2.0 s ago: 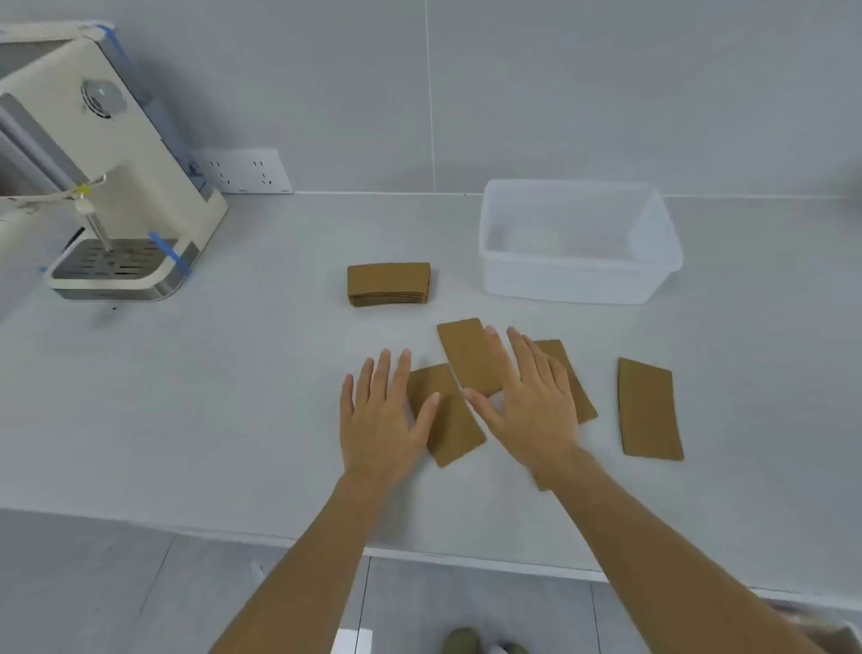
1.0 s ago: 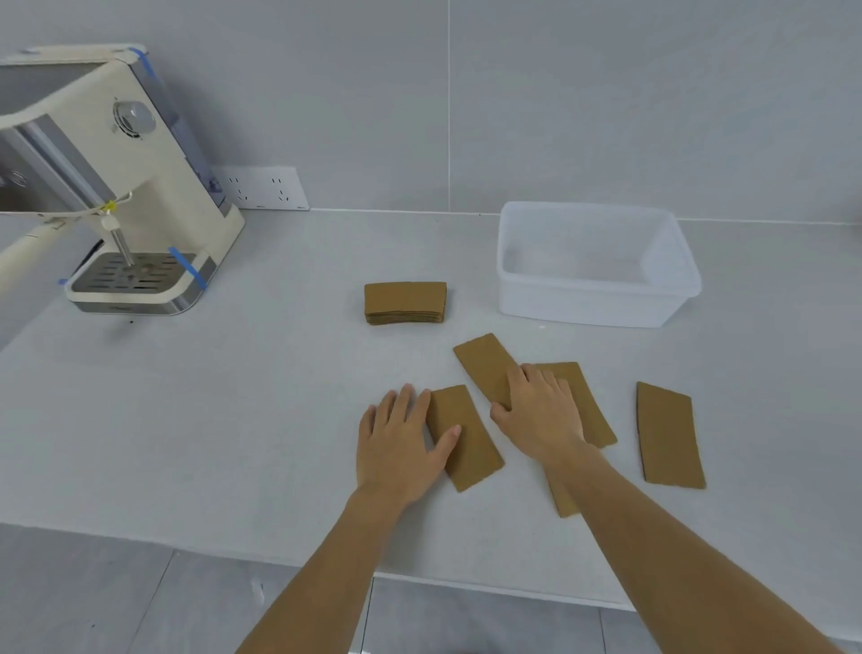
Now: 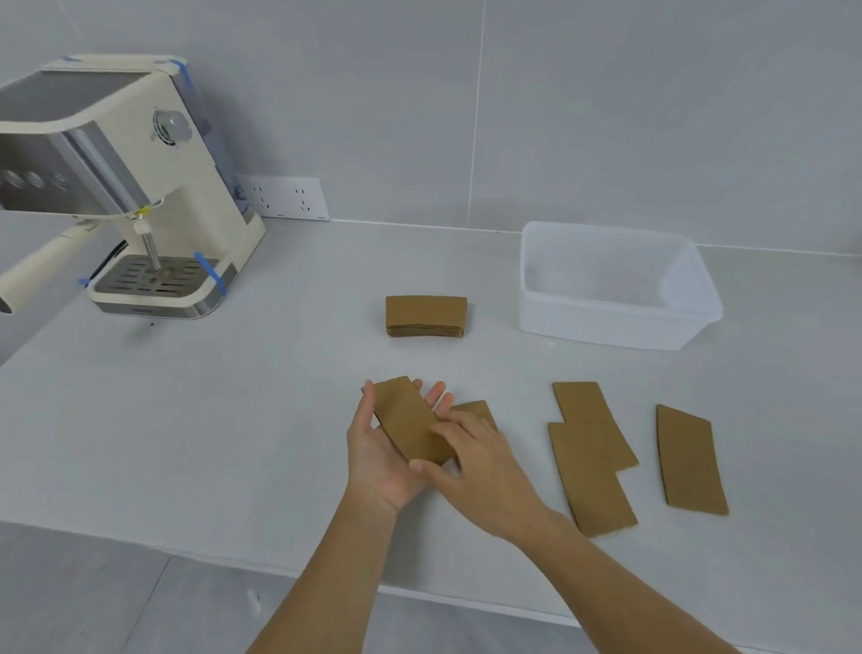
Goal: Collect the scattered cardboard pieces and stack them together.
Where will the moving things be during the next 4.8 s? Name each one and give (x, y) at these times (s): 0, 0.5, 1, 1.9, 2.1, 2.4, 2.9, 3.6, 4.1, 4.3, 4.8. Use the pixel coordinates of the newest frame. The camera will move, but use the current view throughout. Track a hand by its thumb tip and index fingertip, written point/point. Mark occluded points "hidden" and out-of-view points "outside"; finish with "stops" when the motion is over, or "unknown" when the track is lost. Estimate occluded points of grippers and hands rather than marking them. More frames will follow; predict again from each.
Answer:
brown cardboard sleeve: (409, 421) (393, 437) (399, 443) hidden hidden hidden hidden hidden hidden hidden hidden
brown cardboard sleeve: (475, 418) (474, 440) (486, 438) (465, 441) (487, 446) (514, 451) (519, 461) (528, 430) hidden hidden hidden
brown cardboard sleeve: (591, 476) (591, 476) (591, 476) (591, 476) (591, 476) (591, 476) (616, 472) (595, 412) (581, 440) (619, 456) (646, 473)
left hand: (377, 375)/(430, 381) (360, 388)/(409, 389) (371, 393)/(417, 394) (452, 396)/(492, 401) (466, 394)/(507, 401) (479, 391)/(523, 403) (481, 404)/(521, 412) (498, 372)/(557, 386) (524, 389)/(573, 411) (544, 386)/(600, 409) (567, 400)/(603, 422)
right hand: (417, 459)/(424, 423) (457, 473)/(488, 436) (486, 453)/(497, 421) (452, 457)/(463, 424) (479, 433)/(492, 416) (559, 429)/(598, 406) (564, 468)/(602, 439) (541, 418)/(560, 390) (530, 439)/(544, 418) (568, 417)/(588, 406) (659, 465)/(713, 450)

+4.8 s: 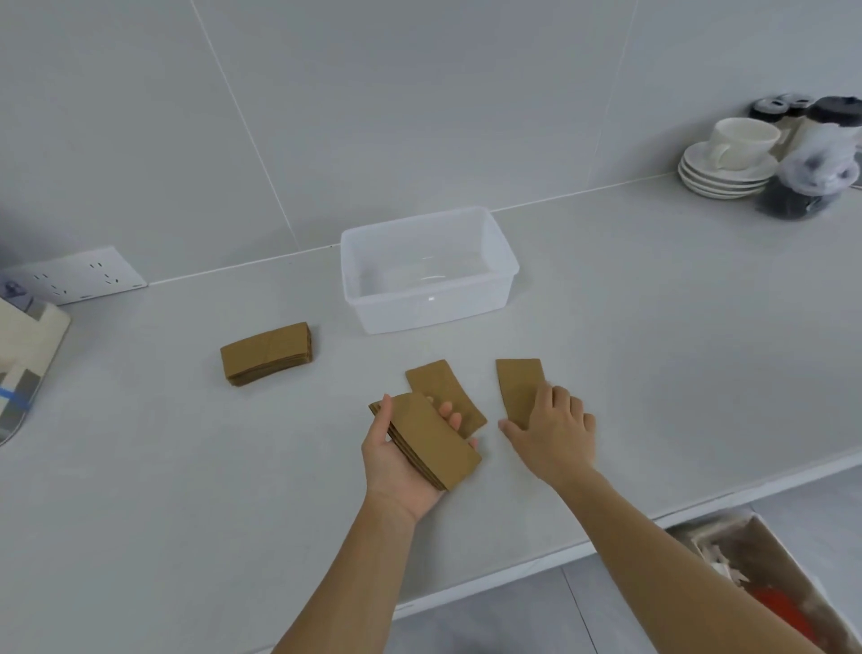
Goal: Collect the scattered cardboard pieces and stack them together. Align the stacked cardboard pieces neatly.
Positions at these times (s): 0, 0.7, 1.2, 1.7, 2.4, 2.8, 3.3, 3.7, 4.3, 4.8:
brown cardboard sleeve: (430, 440) (414, 416) hidden hidden hidden hidden hidden hidden hidden hidden
brown cardboard sleeve: (524, 392) (460, 363) (367, 422) (362, 433) (352, 439) (337, 428) hidden hidden hidden hidden
brown cardboard sleeve: (447, 394) (447, 394) (447, 394) (447, 394) (428, 383) (348, 378) (328, 423) (326, 444) (328, 456) (318, 465)
left hand: (397, 390)/(440, 396) (374, 369)/(425, 375) (326, 389)/(385, 385) (318, 391)/(368, 391) (307, 398)/(354, 393) (304, 383)/(364, 378) (311, 392)/(351, 390) (346, 410)/(354, 398) (355, 452)/(374, 424) (349, 455)/(368, 430)
right hand: (502, 414)/(542, 383) (457, 384)/(478, 350) (376, 448)/(374, 412) (383, 394)/(397, 375) (430, 401)/(447, 378) (355, 404)/(368, 370) (338, 445)/(347, 412) (336, 430)/(338, 423) (330, 406)/(314, 383) (331, 421)/(325, 411)

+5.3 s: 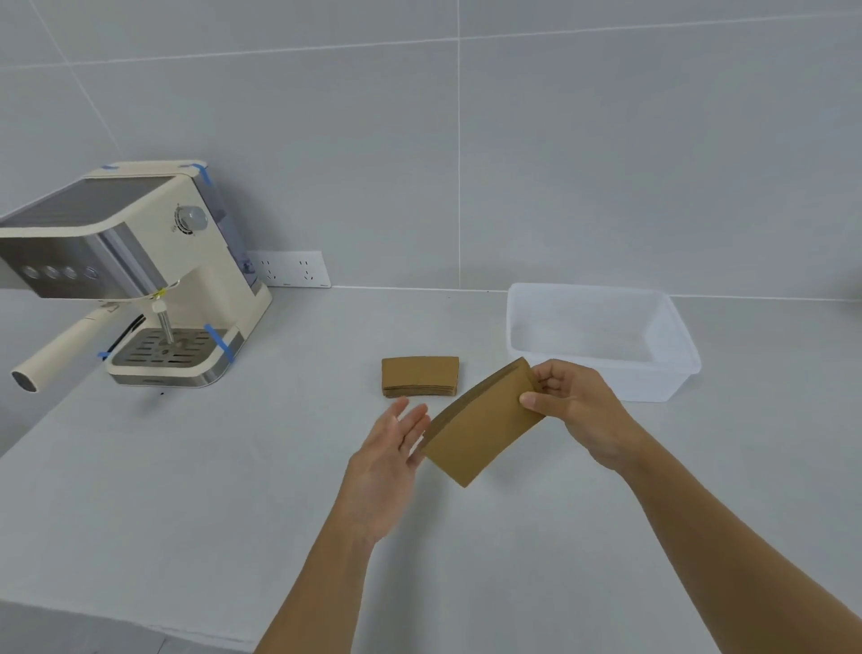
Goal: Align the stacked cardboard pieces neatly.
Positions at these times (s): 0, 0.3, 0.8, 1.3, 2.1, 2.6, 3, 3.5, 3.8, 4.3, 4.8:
brown cardboard sleeve: (481, 423) (474, 408) (479, 401) (441, 387) (417, 356) (420, 362) (418, 364) hidden hidden hidden hidden
left hand: (405, 421)/(418, 397) (467, 428)/(453, 400) (445, 414)/(440, 401) (410, 396)/(412, 384) (385, 353)/(387, 351) (390, 358)/(388, 360) (392, 348)/(379, 365) (406, 357)/(392, 370) (404, 384)/(390, 364) (403, 359)/(396, 356) (384, 345)/(395, 346)
right hand: (517, 397)/(516, 389) (508, 391)/(507, 382) (510, 391)/(511, 379) (475, 379)/(471, 371) (447, 358)/(452, 358) (447, 362)/(455, 360) (446, 356)/(462, 371) (425, 362)/(441, 374) (426, 385)/(433, 364) (429, 352)/(431, 359) (445, 352)/(435, 353)

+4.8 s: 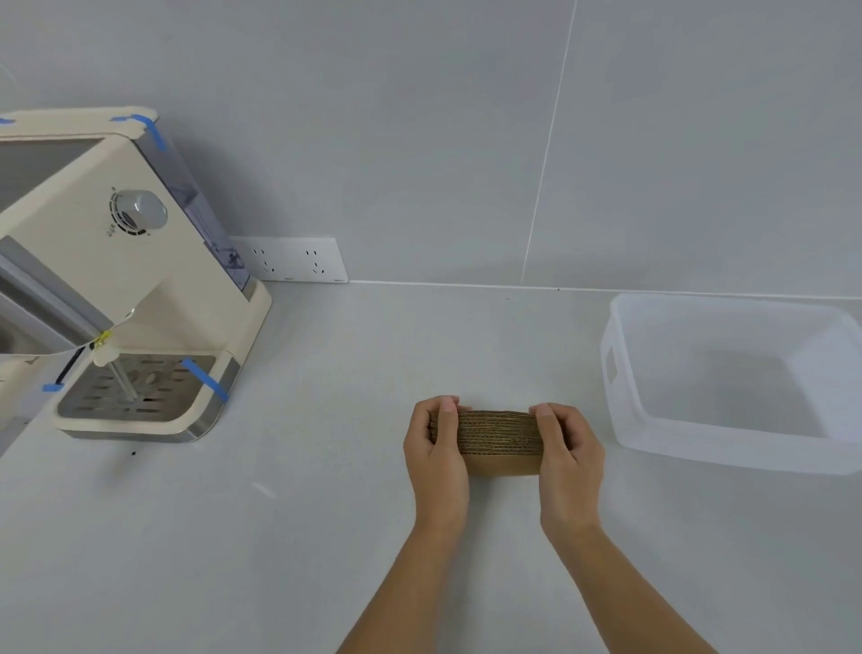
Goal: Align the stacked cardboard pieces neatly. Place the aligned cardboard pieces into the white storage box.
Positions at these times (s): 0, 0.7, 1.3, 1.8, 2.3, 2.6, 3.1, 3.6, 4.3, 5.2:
stack of brown cardboard sleeves: (496, 442) (490, 456) (483, 461) (485, 460) (496, 465) (496, 464) (503, 451) (684, 335) (821, 312) (717, 349)
left hand: (448, 399)/(465, 402) (441, 423)/(460, 440) (459, 498)/(440, 426) (449, 483)/(439, 439) (447, 482)/(440, 439) (450, 484)/(443, 441) (458, 464)/(448, 425) (587, 338)/(584, 301) (731, 307)/(726, 294) (659, 341)/(642, 345)
right hand: (538, 408)/(524, 412) (534, 421)/(521, 438) (535, 420)/(520, 439) (537, 415)/(518, 434) (526, 503)/(535, 426) (538, 489)/(540, 435) (550, 460)/(556, 427) (736, 337)/(747, 308) (854, 318)/(833, 310) (748, 353)/(752, 366)

